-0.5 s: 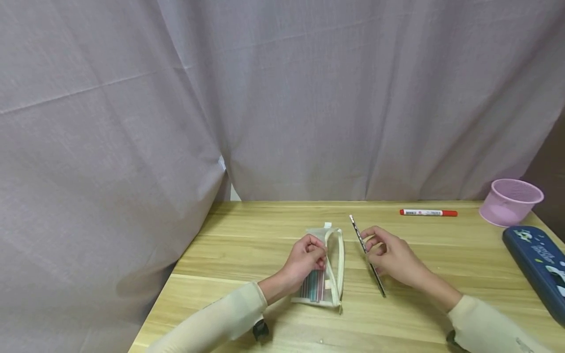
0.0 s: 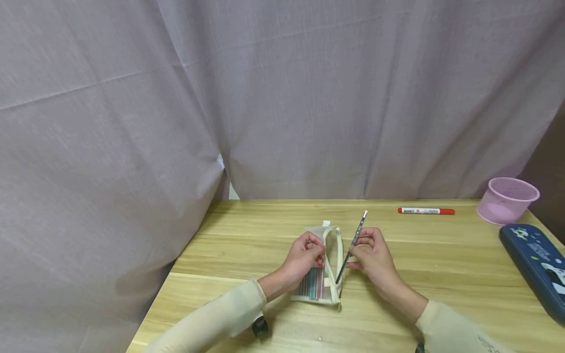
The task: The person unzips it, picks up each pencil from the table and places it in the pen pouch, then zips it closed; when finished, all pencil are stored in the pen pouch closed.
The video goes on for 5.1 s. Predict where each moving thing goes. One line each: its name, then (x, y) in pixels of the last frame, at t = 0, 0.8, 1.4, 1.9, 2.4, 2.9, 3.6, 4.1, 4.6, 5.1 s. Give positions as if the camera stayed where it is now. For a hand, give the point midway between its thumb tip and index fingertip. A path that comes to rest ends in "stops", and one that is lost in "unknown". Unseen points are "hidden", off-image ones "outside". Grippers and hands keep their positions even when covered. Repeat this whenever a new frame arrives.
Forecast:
clear mesh pen pouch: (320, 267) (320, 267) (322, 269) (321, 261) (321, 259) (322, 257) (325, 260) (325, 260) (333, 269) (339, 260)
black patterned pencil: (351, 248) (336, 257) hidden hidden hidden hidden hidden hidden hidden hidden
left hand: (333, 247) (334, 247) (335, 246) (329, 240) (329, 238) (342, 258) (344, 294) (341, 295) (343, 311) (341, 294)
right hand: (362, 241) (343, 257) (340, 256) (350, 272) (348, 292) (349, 292) (353, 297) (357, 277) (371, 239) (382, 242)

